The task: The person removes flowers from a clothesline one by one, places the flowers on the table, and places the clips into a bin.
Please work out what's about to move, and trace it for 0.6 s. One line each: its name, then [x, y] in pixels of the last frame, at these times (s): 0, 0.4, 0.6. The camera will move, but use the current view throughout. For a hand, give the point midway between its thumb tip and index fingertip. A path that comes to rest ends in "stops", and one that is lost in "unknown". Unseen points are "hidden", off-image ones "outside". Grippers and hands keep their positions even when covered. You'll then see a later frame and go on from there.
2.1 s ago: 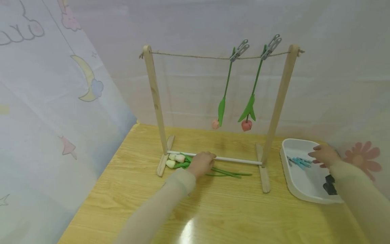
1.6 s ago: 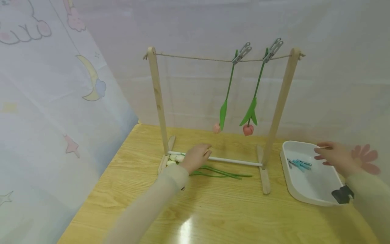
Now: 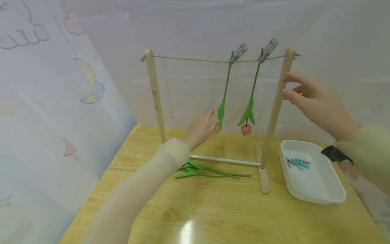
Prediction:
left hand: [221, 114] [222, 105] [222, 101]
right hand: [287, 85] [270, 67] [262, 58]

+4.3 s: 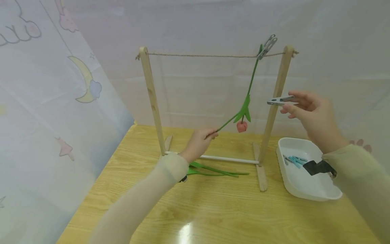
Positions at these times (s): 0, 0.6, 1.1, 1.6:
light pink tulip: [215, 133] [213, 142] [213, 153] [213, 161]
gray clothespin: [281, 101] [288, 112] [293, 123] [295, 132]
left hand: [223, 133] [222, 142] [223, 153] [221, 163]
right hand: [290, 98] [297, 112] [302, 123] [304, 132]

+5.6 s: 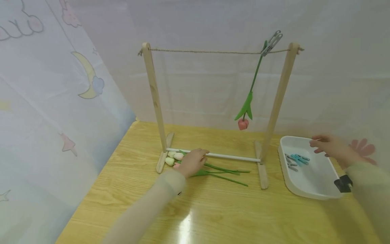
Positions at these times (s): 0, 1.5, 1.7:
left hand: [213, 157] [226, 115] [230, 114]

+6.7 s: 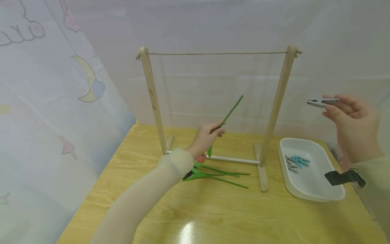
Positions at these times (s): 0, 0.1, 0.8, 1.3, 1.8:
dark pink tulip: hidden [220, 128] [218, 145] [220, 161] [220, 172]
gray clothespin: hidden [322, 105] [322, 124] [321, 132] [317, 137]

